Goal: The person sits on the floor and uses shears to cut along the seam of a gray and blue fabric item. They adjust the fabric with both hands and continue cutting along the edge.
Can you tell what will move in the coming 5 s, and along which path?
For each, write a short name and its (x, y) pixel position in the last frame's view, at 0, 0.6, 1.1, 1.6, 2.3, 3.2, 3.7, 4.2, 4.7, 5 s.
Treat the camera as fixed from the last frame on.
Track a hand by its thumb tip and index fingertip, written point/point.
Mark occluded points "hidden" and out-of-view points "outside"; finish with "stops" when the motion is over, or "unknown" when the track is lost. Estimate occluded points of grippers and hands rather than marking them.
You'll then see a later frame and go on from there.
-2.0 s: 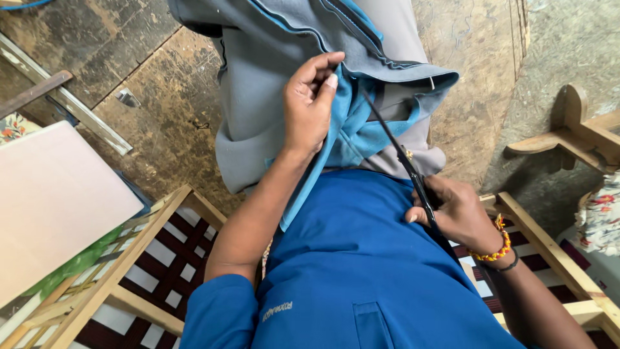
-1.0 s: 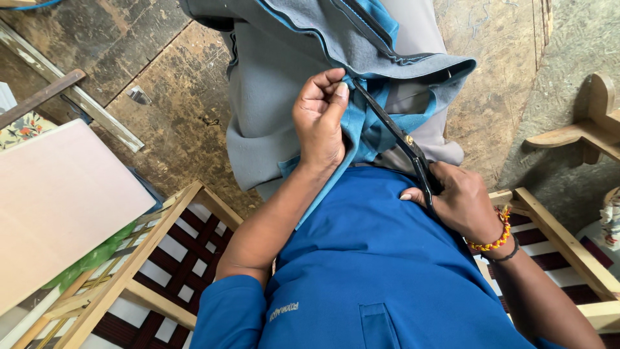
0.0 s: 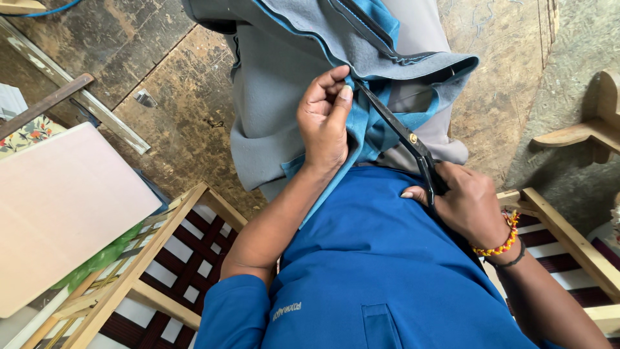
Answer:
black tailor's shears: (413, 142) (428, 147) (358, 14) outside outside (388, 135) (390, 134) (393, 131) (397, 129) (413, 126)
gray and blue zippered fabric garment: (331, 68) (330, 68) (320, 64) (319, 61) (312, 60) (320, 62) stops
left hand: (351, 91)/(345, 70) (349, 89)/(343, 67) (347, 81)/(336, 62) (357, 61)/(350, 65) (333, 59)/(316, 53) (321, 65)/(318, 39) (326, 69)/(319, 42) stops
right hand: (404, 197)/(441, 183) (421, 205)/(442, 193) (366, 71)/(391, 50) (374, 62)/(399, 56) (357, 59)/(375, 50) (385, 195)/(411, 169) (385, 193)/(414, 170) (386, 186)/(420, 168) (391, 183)/(427, 173) (400, 179)/(430, 165)

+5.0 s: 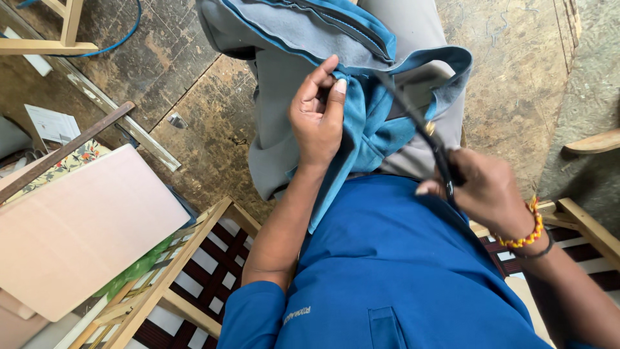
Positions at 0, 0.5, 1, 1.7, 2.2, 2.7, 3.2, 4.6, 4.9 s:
black tailor's shears: (429, 133) (340, 20) (358, 15) (454, 52) (411, 143) (410, 138) (416, 137) outside outside
left hand: (343, 85)/(334, 58) (345, 87)/(330, 62) (356, 82)/(331, 53) (354, 85)/(350, 50) (350, 88)/(345, 50) (351, 90)/(346, 52) (353, 90)/(350, 53) (337, 79)/(324, 54) (340, 45)/(340, 51)
right hand: (419, 187)/(449, 172) (359, 73)/(380, 55) (368, 71)/(388, 55) (413, 124)/(448, 112) (409, 201)/(441, 183) (407, 195)/(441, 179) (409, 188)/(449, 180) (370, 47)/(381, 34) (367, 37)/(385, 22)

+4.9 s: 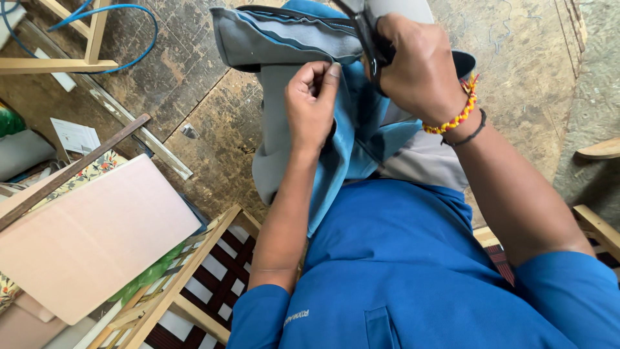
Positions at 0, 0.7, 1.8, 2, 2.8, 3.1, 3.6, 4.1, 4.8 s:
black tailor's shears: (360, 17) (400, 141) (400, 139) (402, 139) (315, 27) (324, 30) (332, 31) (429, 44) (416, 154)
gray and blue zippered fabric garment: (331, 82) (332, 87) (333, 84) (333, 85) (325, 82) (321, 82) (325, 88) (335, 96) (339, 90)
left hand: (339, 61)/(340, 66) (331, 76)/(336, 77) (332, 78)/(335, 77) (334, 78)/(333, 75) (324, 71)/(329, 69) (315, 74)/(318, 75) (321, 78)/(323, 85) (364, 99)/(369, 100) (349, 96)/(354, 96)
right hand: (364, 53)/(380, 39) (399, 196)/(428, 176) (399, 189)/(433, 176) (401, 189)/(437, 178) (349, 79)/(360, 58) (356, 56)/(348, 42) (346, 65)/(358, 45) (412, 107)/(444, 96) (413, 208)/(448, 196)

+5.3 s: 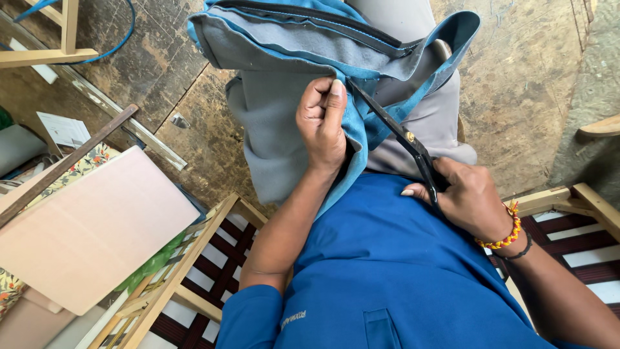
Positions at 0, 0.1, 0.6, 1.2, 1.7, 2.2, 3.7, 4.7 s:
black tailor's shears: (409, 141) (409, 143) (408, 139) (415, 135) (407, 133) (408, 134) (417, 109) (458, 87)
left hand: (337, 86)/(343, 87) (337, 85)/(343, 86) (337, 86)/(341, 76) (336, 86)/(339, 72) stops
right hand: (405, 192)/(442, 183) (406, 193)/(441, 182) (406, 196)/(437, 176) (413, 193)/(443, 174) (403, 188)/(438, 173) (402, 189)/(438, 175) (417, 160)/(426, 165) (448, 107)/(457, 122)

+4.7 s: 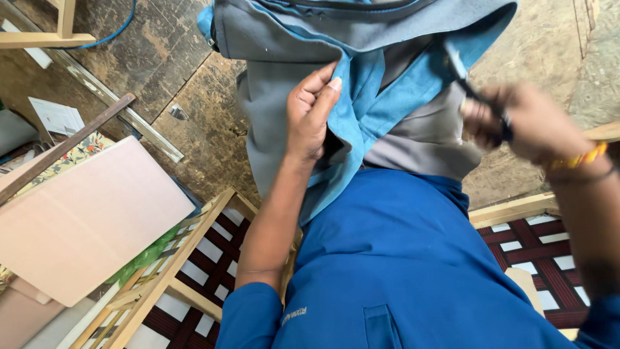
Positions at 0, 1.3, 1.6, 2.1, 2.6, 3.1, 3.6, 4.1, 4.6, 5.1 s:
black tailor's shears: (467, 85) (412, 134) (412, 133) (415, 132) (442, 100) (418, 27) (430, 31) (484, 59) (418, 135) (416, 132)
gray and blue zippered fabric garment: (337, 68) (338, 72) (337, 73) (337, 73) (335, 73) (324, 75) (329, 68) (338, 71) (334, 71) (332, 72)
left hand: (338, 84)/(346, 62) (348, 90)/(346, 60) (349, 91)/(346, 62) (346, 91)/(345, 64) (339, 92)/(341, 67) (334, 102)/(337, 79) (356, 57)/(338, 60) (364, 76)/(353, 80) (362, 82)/(347, 62) (363, 83)/(351, 64)
right hand: (457, 105)/(463, 121) (419, 189)/(434, 181) (417, 188)/(443, 181) (421, 187)/(453, 180) (415, 161)/(435, 151) outside/(395, 12) (392, 15)/(424, 13) (435, 106)/(463, 107) (413, 192)/(449, 178) (410, 184)/(445, 173)

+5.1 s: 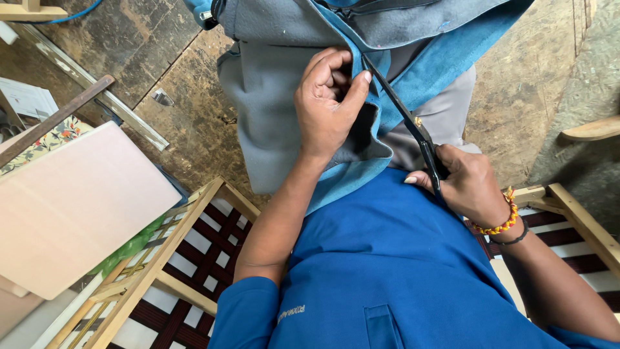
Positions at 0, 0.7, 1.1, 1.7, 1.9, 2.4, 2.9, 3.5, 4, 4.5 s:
black tailor's shears: (416, 128) (414, 130) (412, 131) (412, 133) (409, 134) (432, 46) (410, 31) (489, 39) (455, 130) (428, 140)
gray and blue zippered fabric garment: (334, 63) (335, 65) (335, 65) (335, 64) (334, 65) (332, 64) (321, 65) (317, 72) (328, 64) (327, 69)
left hand: (366, 76)/(354, 56) (365, 75)/(358, 59) (362, 74)/(358, 60) (358, 70)/(357, 61) (356, 67)/(357, 59) (354, 70)/(353, 61) (337, 78)/(326, 60) (372, 91)/(364, 106) (384, 68)/(382, 45) (381, 74)/(380, 47)
right hand: (408, 181)/(443, 171) (409, 183)/(445, 177) (407, 185)/(443, 178) (409, 186)/(440, 177) (408, 186)/(439, 178) (383, 90)/(418, 77) (363, 31)/(400, 26) (416, 66)/(454, 60) (430, 182)/(454, 174) (418, 195)/(450, 187)

